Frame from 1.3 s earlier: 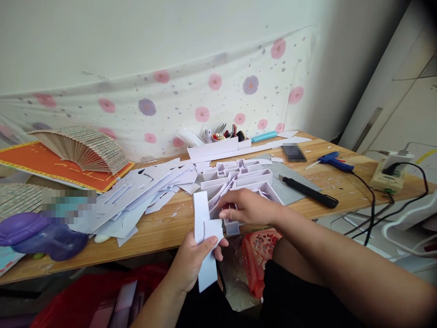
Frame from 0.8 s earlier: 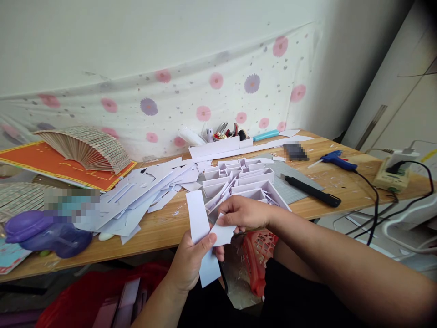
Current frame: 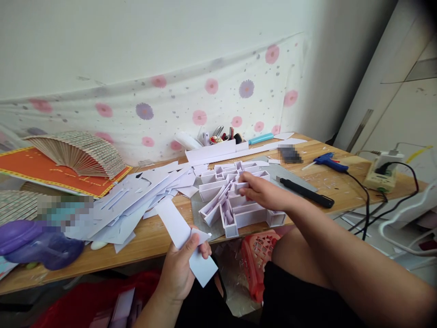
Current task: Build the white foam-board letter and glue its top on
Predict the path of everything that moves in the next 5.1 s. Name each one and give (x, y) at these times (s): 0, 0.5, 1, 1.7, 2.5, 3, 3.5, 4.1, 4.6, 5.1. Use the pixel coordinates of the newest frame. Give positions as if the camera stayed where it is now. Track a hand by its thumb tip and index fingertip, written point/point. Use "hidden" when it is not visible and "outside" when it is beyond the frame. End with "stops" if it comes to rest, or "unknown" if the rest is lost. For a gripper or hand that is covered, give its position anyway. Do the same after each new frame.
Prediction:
long white foam-board strip: (186, 241) (197, 238) (196, 237) (195, 241) (199, 241) (199, 241) (203, 246) (214, 267) (220, 273) (228, 252)
left hand: (201, 234)/(201, 237) (211, 231)/(207, 232) (212, 231)/(208, 230) (210, 233)/(209, 235) (212, 234)/(212, 235) (212, 235)/(212, 235) (212, 235)/(213, 234) (223, 269)/(228, 265) (216, 282)/(213, 296) outside
right hand: (236, 193)/(240, 194) (258, 204)/(261, 204) (252, 206)/(251, 210) (246, 197)/(244, 199) (246, 209)/(241, 215) (246, 208)/(244, 214) (239, 203)/(236, 205) (218, 244)/(227, 245) (242, 268)/(245, 262) outside

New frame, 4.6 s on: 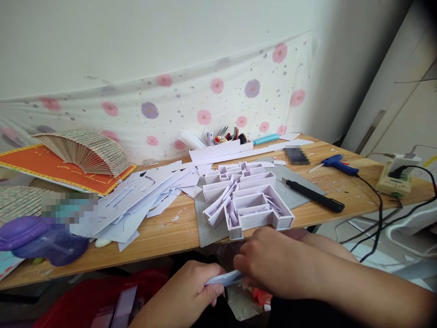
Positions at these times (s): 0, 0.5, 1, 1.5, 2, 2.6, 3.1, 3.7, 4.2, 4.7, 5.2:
long white foam-board strip: (225, 278) (235, 257) (245, 235) (247, 193) (255, 200) (270, 188) (257, 184) (243, 188) stops
short white foam-board offcut: hidden hidden (191, 267) (170, 226) (166, 229) stops
left hand: (221, 288)/(217, 302) outside (191, 266)/(193, 283) (173, 221)/(168, 223) (198, 223)/(200, 220) (254, 219)/(257, 211) (252, 225)/(250, 219) (225, 186)/(227, 189) (227, 186)/(229, 190) (231, 191)/(233, 200) (230, 191)/(232, 199)
right hand: (248, 274)/(250, 268) outside (246, 249)/(252, 253) (249, 196)/(245, 196) (269, 203)/(265, 209) (283, 192)/(281, 193) (275, 187)/(272, 189) (257, 185)/(257, 190) stops

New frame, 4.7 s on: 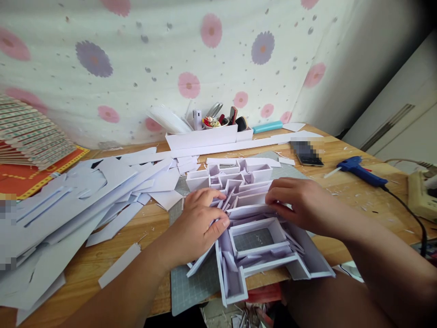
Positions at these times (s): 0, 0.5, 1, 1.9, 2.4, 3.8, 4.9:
short white foam-board offcut: (119, 265) (119, 265) (119, 265) (119, 265) (119, 265) (188, 295) (200, 199)
left hand: (227, 218)/(229, 229) (226, 216)/(229, 227) (224, 216)/(224, 222) (224, 216)/(226, 223) (225, 221)/(227, 229) outside (183, 193)/(186, 196)

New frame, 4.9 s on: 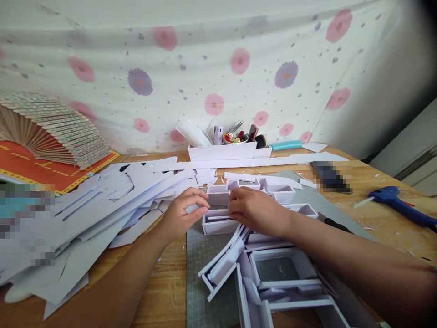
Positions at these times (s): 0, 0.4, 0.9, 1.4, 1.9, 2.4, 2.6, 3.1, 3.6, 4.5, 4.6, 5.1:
white foam-board rectangle: hidden hidden hidden (152, 229) (268, 196) (280, 186) (290, 166) (278, 186) (276, 192) (274, 185) (274, 187) (270, 194)
white foam-board scrap: hidden hidden hidden hidden hidden hidden (212, 145) (223, 174) (223, 178) (229, 180) stops
left hand: (207, 207)/(209, 210) (213, 218)/(208, 226) (141, 217)/(146, 218) (145, 245)/(145, 229) (275, 212)/(270, 180) (286, 197)/(259, 183) (228, 150)/(216, 159) (222, 179)/(226, 173) (221, 178)/(226, 173) (226, 181)/(232, 176) stops
right hand: (233, 213)/(232, 219) (239, 223)/(226, 225) (303, 252)/(278, 230) (318, 255)/(294, 238) (277, 187)/(280, 197) (293, 168)/(286, 184) (291, 158)/(288, 167) (279, 185)/(273, 185) (282, 187)/(274, 190) (281, 178)/(274, 181) (277, 179)/(270, 182) (272, 189)/(267, 194)

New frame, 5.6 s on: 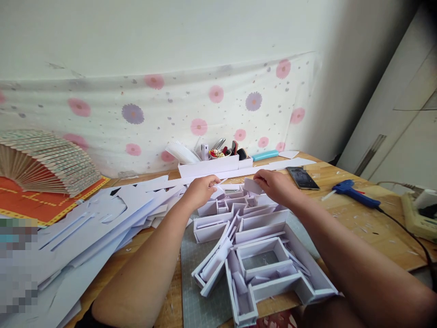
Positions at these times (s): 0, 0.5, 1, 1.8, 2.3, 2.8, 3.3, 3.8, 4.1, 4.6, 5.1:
white foam-board rectangle: (253, 186) (263, 202) (256, 223) hidden hidden hidden hidden hidden hidden hidden hidden
white foam-board scrap: (218, 189) (228, 189) (239, 200) (243, 207) (248, 215) (247, 216) (246, 216) (244, 217) (253, 215) (246, 226) (243, 216)
left hand: (215, 189)/(220, 185) (224, 190)/(228, 187) (235, 198)/(240, 196) (240, 205)/(245, 202) (244, 214)/(251, 211) (247, 237)/(254, 210) (248, 238)/(254, 208) (245, 216)/(253, 207) (252, 214)/(253, 212) (244, 220)/(230, 228) (240, 215)/(226, 222)
right hand: (258, 180)/(255, 183) (274, 210)/(269, 211) (270, 227)/(269, 232) (293, 223)/(296, 233) (289, 222)/(291, 228) (269, 232)/(269, 241) (272, 229)/(269, 240) (270, 207)/(264, 205) (258, 212)/(261, 217) (261, 218)/(265, 224) (253, 229)/(248, 227)

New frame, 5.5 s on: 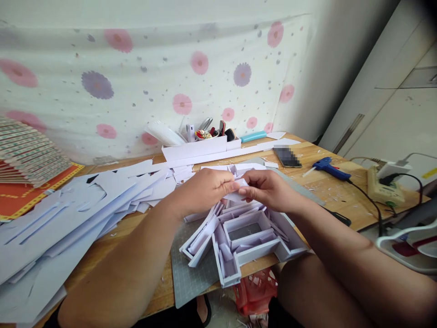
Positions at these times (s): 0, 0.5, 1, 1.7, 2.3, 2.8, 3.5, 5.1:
white foam-board scrap: (238, 189) (237, 173) (242, 172) (241, 188) hidden hidden hidden hidden
large cut-out foam-board sheet: (55, 217) (55, 217) (55, 217) (55, 217) (55, 217) (55, 217) (55, 217) (73, 173)
left hand: (238, 182)/(227, 196) (230, 172)/(230, 173) (225, 193)/(229, 197) (229, 196)/(240, 192) (234, 202)/(242, 200) (232, 201)/(242, 199) (232, 206)/(241, 203) (88, 170)/(89, 157)
right hand: (237, 192)/(246, 196) (244, 172)/(244, 176) (256, 172)/(253, 174) (255, 187)/(248, 190) (257, 188)/(250, 192) (258, 189)/(252, 194) (256, 191)/(253, 196) (260, 187)/(252, 185)

